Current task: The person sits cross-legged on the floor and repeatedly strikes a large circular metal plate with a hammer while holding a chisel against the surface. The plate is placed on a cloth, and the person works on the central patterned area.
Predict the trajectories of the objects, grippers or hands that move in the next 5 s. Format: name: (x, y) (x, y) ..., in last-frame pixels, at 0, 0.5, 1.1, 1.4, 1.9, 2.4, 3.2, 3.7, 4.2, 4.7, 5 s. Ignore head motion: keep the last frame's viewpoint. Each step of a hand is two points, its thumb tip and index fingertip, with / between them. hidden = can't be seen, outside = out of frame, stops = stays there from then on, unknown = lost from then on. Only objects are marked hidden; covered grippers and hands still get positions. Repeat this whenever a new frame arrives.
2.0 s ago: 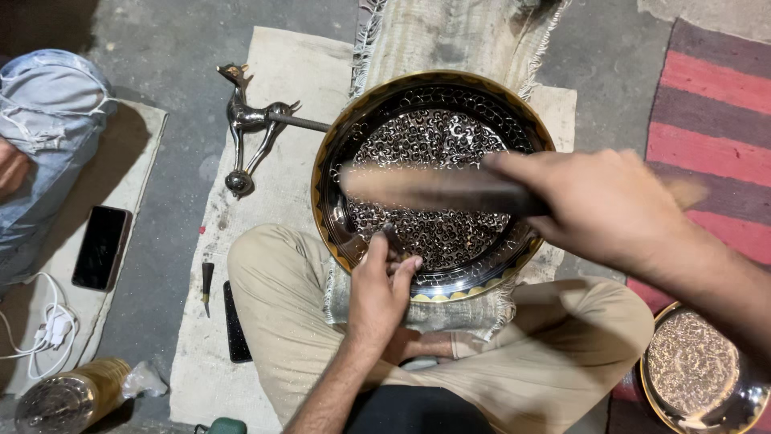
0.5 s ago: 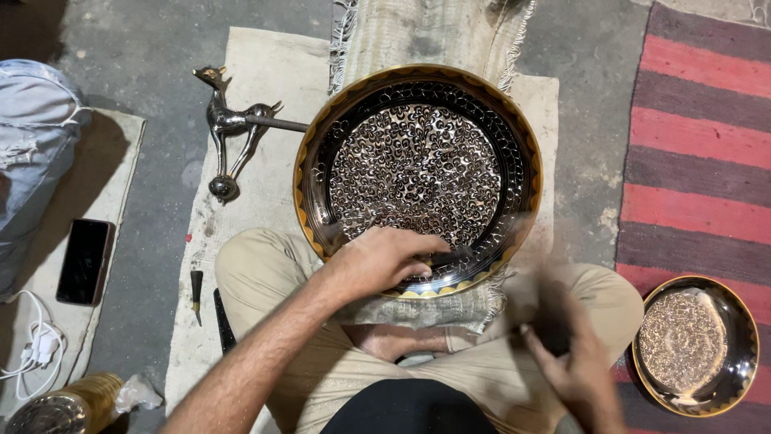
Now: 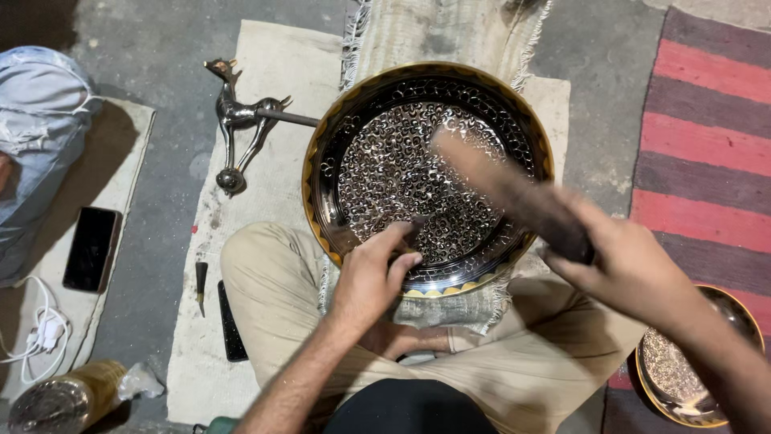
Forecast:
wooden mallet stick: (536, 211) (519, 197) (499, 191) (532, 228) (538, 307) (550, 291) (539, 269) (556, 241) (591, 279) (580, 356) (549, 355)
small dark metal chisel: (412, 231) (379, 245) (386, 234) (392, 232) (444, 260) (440, 251) (429, 231) (445, 240) (460, 255) (471, 285) (469, 275)
left hand: (417, 257)/(409, 227) (400, 254)/(378, 253) (410, 253)/(389, 240) (410, 246)/(396, 226) (431, 277)/(453, 253) (427, 270)/(443, 239) (436, 263)/(431, 228) (445, 268)/(443, 231) (450, 280)/(465, 250) (449, 298)/(476, 280) (446, 292)/(472, 276)
right hand: (541, 257)/(549, 184) (564, 198)/(506, 162) (522, 224)/(486, 153) (566, 275)/(554, 199) (527, 347)/(560, 303) (533, 320)/(555, 279) (542, 309)/(554, 249) (567, 294)/(574, 227) (565, 322)/(589, 272) (547, 372)/(586, 341) (536, 389)/(569, 349)

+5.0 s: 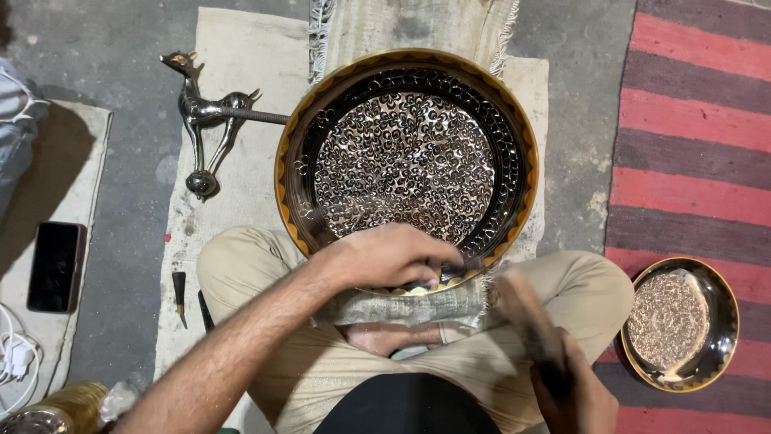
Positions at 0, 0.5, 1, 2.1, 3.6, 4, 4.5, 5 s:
wooden mallet stick: (540, 338) (528, 292) (553, 232) (540, 345) (532, 282) (533, 330) (511, 332) (513, 318)
small dark metal chisel: (458, 266) (447, 251) (430, 234) (453, 283) (434, 246) (446, 276) (446, 268) (440, 264)
left hand: (435, 285)/(460, 267) (435, 273)/(454, 243) (427, 264)/(428, 235) (428, 294)/(454, 283) (423, 271)/(432, 240) (420, 291)/(440, 276) (418, 285)/(440, 267) (423, 282)/(444, 263)
right hand: (529, 371)/(559, 331) (524, 334)/(553, 284) (553, 286)/(560, 226) (514, 356)/(532, 339) (544, 328)/(553, 265) (517, 360)/(542, 327) (500, 368)/(539, 330) (504, 353)/(527, 317)

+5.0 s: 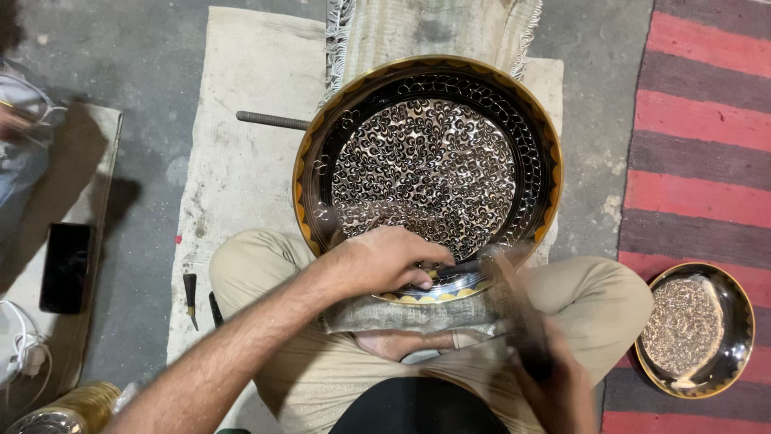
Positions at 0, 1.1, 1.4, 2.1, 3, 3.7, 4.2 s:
wooden mallet stick: (524, 322) (596, 168) (566, 234) (596, 250) (565, 315) (560, 254) (582, 214)
small dark metal chisel: (453, 268) (429, 235) (451, 239) (473, 244) (481, 255) (466, 243) (448, 237)
left hand: (435, 286)/(456, 267) (435, 269)/(429, 233) (458, 267)/(454, 227) (466, 270)/(479, 233) (461, 277)/(481, 247) (457, 269)/(465, 237) (449, 266)/(448, 229)
right hand: (515, 357)/(539, 321) (556, 211)/(616, 165) (563, 281)/(592, 224) (579, 299)/(595, 240) (560, 355)/(592, 309) (592, 306)/(588, 242) (579, 265)/(589, 204)

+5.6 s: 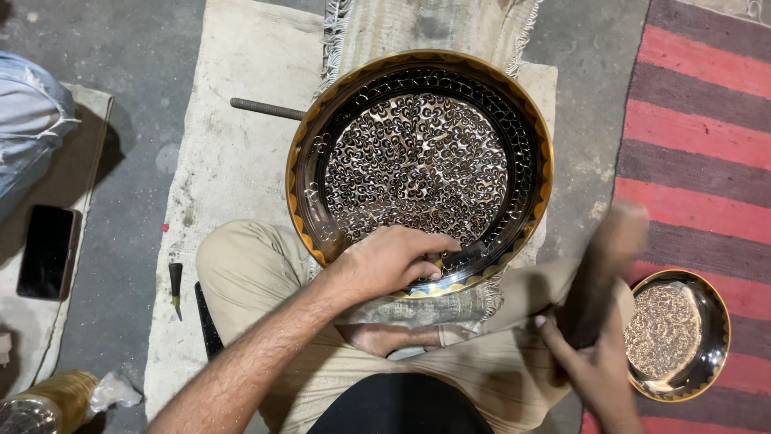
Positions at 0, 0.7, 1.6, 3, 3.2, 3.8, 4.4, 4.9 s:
wooden mallet stick: (596, 289) (552, 213) (564, 294) (576, 325) (576, 332) (583, 328) (561, 334) (541, 330)
small dark metal chisel: (458, 254) (382, 212) (474, 245) (486, 268) (486, 271) (481, 271) (474, 274) (465, 272)
left hand: (442, 275)/(459, 247) (394, 241)/(379, 206) (469, 274)/(481, 237) (467, 284)/(488, 265) (465, 286)/(486, 267) (458, 284)/(480, 269) (451, 285)/(471, 270) (441, 287)/(462, 268)
right hand: (546, 325)/(578, 292) (516, 256)/(551, 210) (539, 330)/(574, 295) (554, 348)/(585, 317) (547, 352)/(578, 325) (536, 347)/(566, 337) (527, 346)/(550, 325) (520, 348)/(544, 327)

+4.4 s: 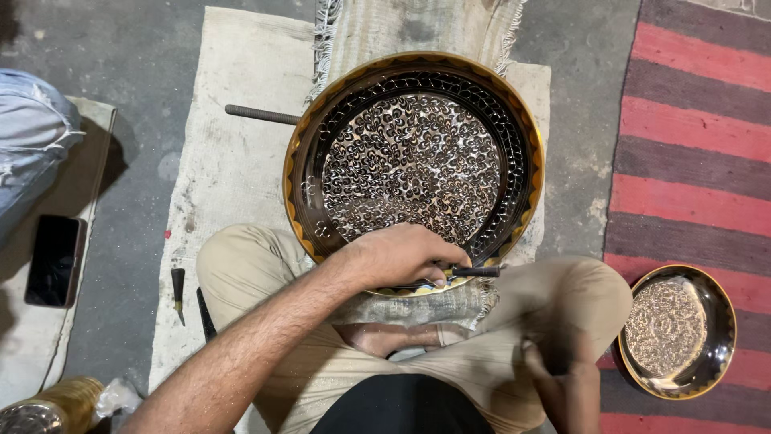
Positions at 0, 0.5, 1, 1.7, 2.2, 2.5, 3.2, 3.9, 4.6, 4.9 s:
wooden mallet stick: (563, 332) (543, 329) (529, 321) (507, 256) (516, 237) (520, 218) (511, 188) (538, 272) (541, 205) (504, 196)
small dark metal chisel: (472, 272) (462, 271) (459, 268) (393, 230) (393, 234) (386, 239) (397, 230) (450, 250) (413, 227) (384, 233)
left hand: (449, 284)/(469, 269) (439, 286)/(460, 267) (433, 285)/(453, 267) (414, 252)/(397, 225) (411, 251)/(389, 223) (409, 253)/(381, 227) (415, 250)/(395, 240) (437, 270)/(456, 241) (417, 251)/(408, 217) (405, 253)/(382, 246)
right hand: (529, 345)/(551, 323) (521, 347)/(546, 326) (524, 357)/(549, 322) (493, 290)/(511, 257) (500, 285)/(528, 241) (559, 251)/(542, 198) (558, 224)/(522, 143) (551, 319)/(568, 267) (554, 249)/(557, 172) (552, 209)/(504, 164)

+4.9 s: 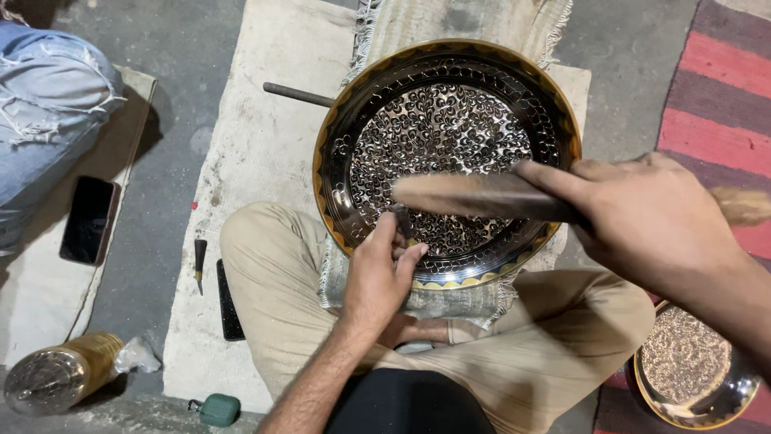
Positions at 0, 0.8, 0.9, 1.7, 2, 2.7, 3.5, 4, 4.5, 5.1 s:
wooden mallet stick: (530, 199) (506, 174) (508, 185) (546, 291) (573, 296) (535, 205) (505, 166) (557, 218) (589, 286) (562, 238)
small dark metal chisel: (404, 225) (392, 237) (394, 233) (466, 251) (464, 252) (411, 220) (386, 236) (419, 225) (451, 245) (433, 231)
left hand: (423, 247)/(400, 238) (417, 246)/(393, 246) (419, 244)/(395, 246) (444, 267)/(469, 245) (443, 264)/(466, 242) (420, 245)/(405, 224) (412, 248)/(390, 249) (426, 253)/(413, 223) (435, 265)/(450, 234) (424, 256)/(424, 226)
right hand: (579, 216)/(533, 167) (552, 207)/(509, 134) (570, 199)/(511, 147) (550, 340)/(577, 288) (539, 326)/(580, 280) (577, 227)/(541, 171) (558, 204)/(504, 131) (605, 260)/(583, 193) (554, 323)/(599, 272) (575, 288)/(587, 213)

